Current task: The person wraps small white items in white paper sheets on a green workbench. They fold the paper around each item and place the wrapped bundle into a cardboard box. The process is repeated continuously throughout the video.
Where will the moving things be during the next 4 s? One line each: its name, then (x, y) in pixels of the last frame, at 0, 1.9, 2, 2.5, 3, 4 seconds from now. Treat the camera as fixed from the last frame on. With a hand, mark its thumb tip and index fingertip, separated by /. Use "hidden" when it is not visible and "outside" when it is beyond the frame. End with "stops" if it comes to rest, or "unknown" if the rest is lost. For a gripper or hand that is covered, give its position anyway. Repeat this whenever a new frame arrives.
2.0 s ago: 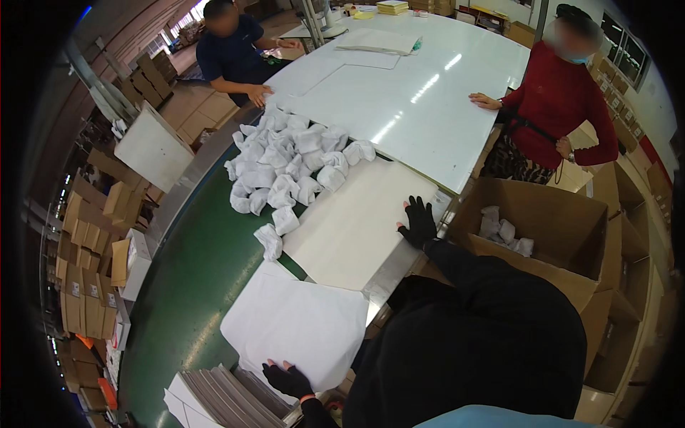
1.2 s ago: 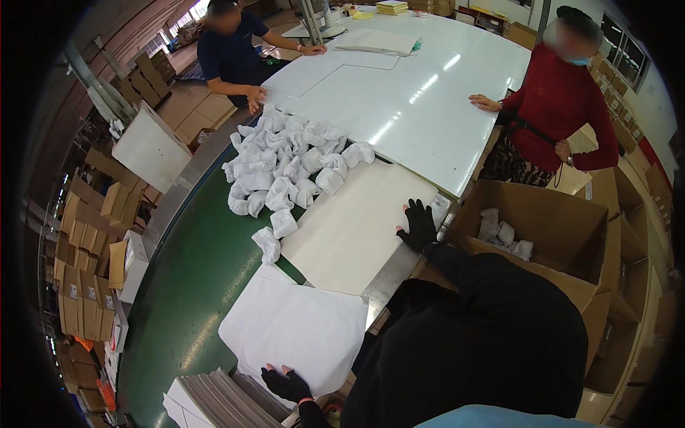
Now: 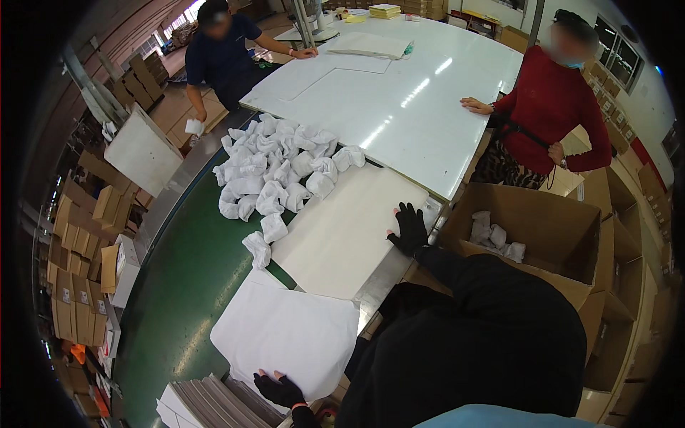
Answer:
left hand: (275, 375)/(259, 372) (211, 396)/(199, 402) outside (295, 358)/(271, 357) (299, 363)/(272, 363) (287, 366)/(254, 353)
right hand: (390, 233)/(398, 209) (397, 223)/(403, 202) (394, 221)/(399, 201) (395, 222)/(401, 201) (374, 247)/(374, 231) (382, 244)/(382, 238)

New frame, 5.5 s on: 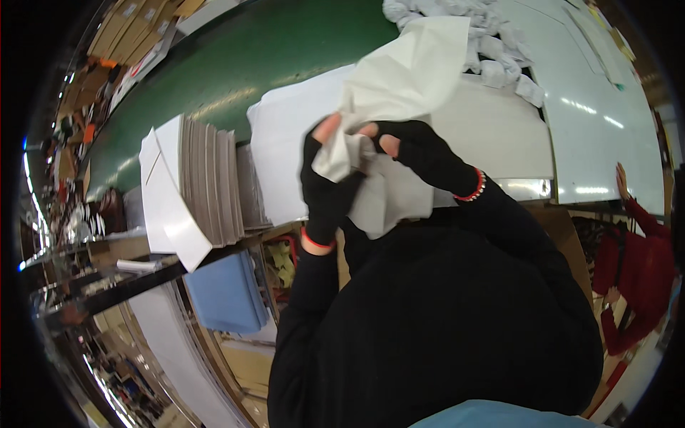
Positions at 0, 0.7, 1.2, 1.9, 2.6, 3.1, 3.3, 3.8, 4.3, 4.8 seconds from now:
cream paper sheet: (391, 118) (294, 147) (312, 152) (326, 166) (351, 178) hidden hidden hidden hidden hidden
white wrapping paper sheet: (291, 139) (342, 140) (345, 138) (333, 154) (351, 183) (352, 182) (356, 186) (345, 164) (344, 165) (341, 160)
left hand: (359, 157)/(335, 120) (280, 140)/(276, 143) (334, 159)/(324, 129) (356, 176)/(354, 158) (355, 180)/(351, 186) (368, 216)/(350, 177) (363, 213)/(337, 171) (341, 176)/(337, 171) (331, 163)/(329, 162) (335, 160)/(325, 136)
right hand: (379, 144)/(359, 138) (378, 180)/(375, 171) (396, 188)/(393, 175) (394, 191)/(391, 184) (380, 179)/(376, 159) (380, 197)/(360, 177) (385, 200)/(364, 177) (355, 167)/(357, 147) (361, 183)/(357, 166) (362, 181)/(341, 156)

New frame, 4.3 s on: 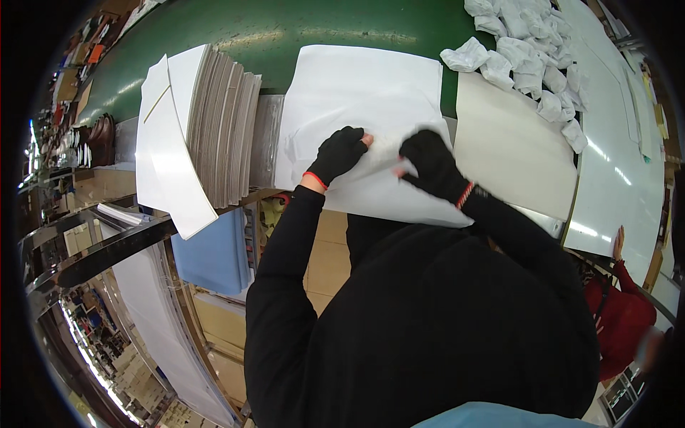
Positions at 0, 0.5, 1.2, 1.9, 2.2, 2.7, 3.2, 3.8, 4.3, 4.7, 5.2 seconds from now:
white wrapping paper sheet: (383, 148) (380, 140) (409, 122) (479, 128) (519, 123) (449, 218) (457, 221) (447, 221) (455, 232) (463, 189) (488, 199)
left hand: (369, 141)/(364, 137) (376, 140)/(374, 111) (391, 145)/(385, 128) (339, 114)/(330, 105) (425, 93)/(398, 36) (459, 189)/(452, 141) (469, 236)/(465, 177) (432, 220)/(423, 183) (422, 211)/(432, 171) (439, 197)/(434, 168) (467, 218)/(467, 169)
right hand: (400, 174)/(402, 155) (394, 168)/(381, 136) (390, 164)/(391, 155) (486, 119)/(467, 107) (514, 151)/(508, 127) (458, 254)/(448, 210) (452, 243)/(450, 212) (459, 263)/(468, 217) (480, 253)/(484, 214) (500, 203)/(493, 152) (480, 243)/(502, 191)

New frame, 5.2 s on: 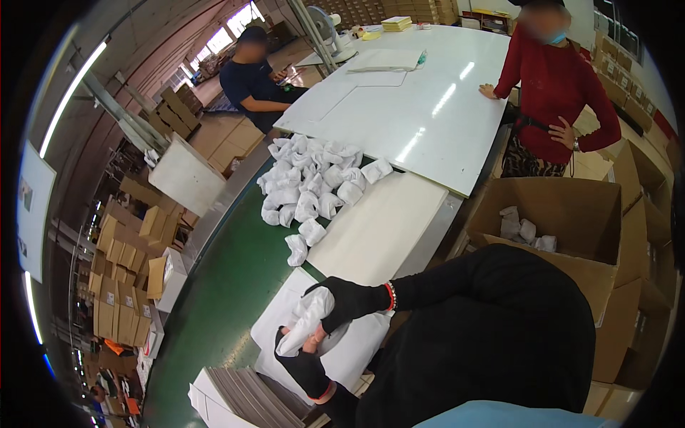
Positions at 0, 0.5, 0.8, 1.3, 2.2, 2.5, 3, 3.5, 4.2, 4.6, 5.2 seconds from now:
white wrapping paper sheet: (306, 320) (312, 327) (309, 333) (272, 357) (449, 239) hidden hidden hidden hidden hidden hidden
cream paper sheet: (378, 230) (378, 230) (378, 230) (378, 230) (378, 230) (378, 230) (375, 243) (372, 256) (298, 351) (342, 306) (303, 355)
left hand: (313, 334)/(294, 322) (276, 346)/(292, 331) (287, 341)/(287, 332) (270, 368)/(261, 361) (323, 338)/(324, 308) (311, 358)/(311, 348) (242, 406)/(241, 400) (344, 338)/(302, 331) (276, 387)/(277, 382) (316, 321)/(288, 316) (326, 355)/(305, 348)
right hand: (321, 335)/(304, 311) (330, 348)/(313, 328) (318, 344)/(293, 332) (271, 365)/(258, 353) (446, 257)/(442, 236) (458, 199)/(463, 171) (386, 264)/(374, 240) (379, 251)/(375, 245) (394, 249)/(385, 240) (317, 296)/(311, 296) (370, 340)/(358, 337)

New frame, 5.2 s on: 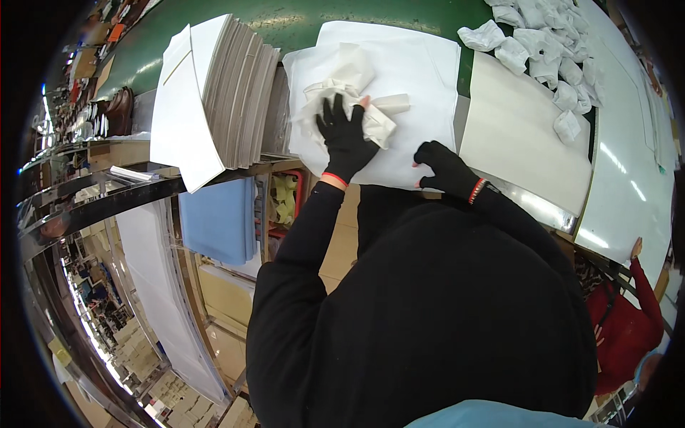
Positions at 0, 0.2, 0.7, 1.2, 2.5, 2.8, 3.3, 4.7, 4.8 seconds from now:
cream paper sheet: (351, 102) (331, 82) (395, 124) (376, 128) hidden hidden hidden hidden hidden
white wrapping paper sheet: (396, 102) (378, 107) (380, 96) (400, 160) (395, 126) (408, 85) (446, 95) (450, 164) (441, 161)
left hand: (370, 130)/(365, 102) (333, 94)/(320, 72) (385, 111)/(391, 103) (380, 164)/(379, 148) (401, 140)/(394, 106) (381, 95)/(374, 84) (359, 104)/(344, 88) (457, 171)/(425, 119) (435, 150)/(410, 116)
right hand: (421, 181)/(420, 165) (412, 157)/(411, 149) (424, 165)/(422, 157) (429, 151)/(425, 138) (411, 142)/(399, 110) (419, 115)/(426, 110) (437, 109)/(436, 87) (453, 196)/(454, 144) (464, 210)/(460, 166)

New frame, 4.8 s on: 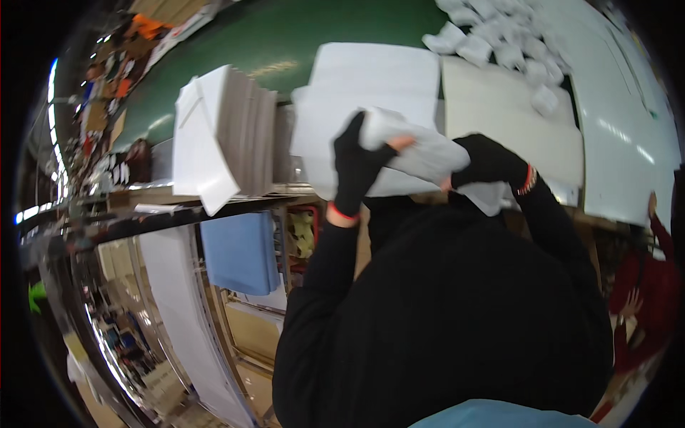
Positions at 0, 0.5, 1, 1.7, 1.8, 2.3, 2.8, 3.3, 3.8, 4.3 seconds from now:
white wrapping paper sheet: (420, 152) (420, 138) (431, 129) (432, 142) (433, 135) (584, 276) hidden hidden hidden hidden
cream paper sheet: (512, 123) (512, 123) (512, 123) (512, 123) (512, 123) (512, 123) (507, 123) (464, 124) (386, 92) (415, 105)
left hand: (409, 141)/(384, 120) (389, 126)/(387, 118) (418, 127)/(408, 118) (418, 112)/(414, 96) (419, 109)/(412, 95) (430, 134)/(435, 131) (389, 142)/(383, 127) (408, 112)/(400, 103) (297, 107)/(284, 96) (426, 141)/(375, 88)
right hand: (450, 192)/(442, 157) (469, 136)/(471, 105) (443, 145)/(445, 127) (442, 106)/(422, 100) (422, 149)/(415, 120) (581, 269)/(595, 259) (496, 136)/(503, 124) (497, 138)/(503, 122) (521, 152)/(525, 136) (432, 91)/(417, 82)

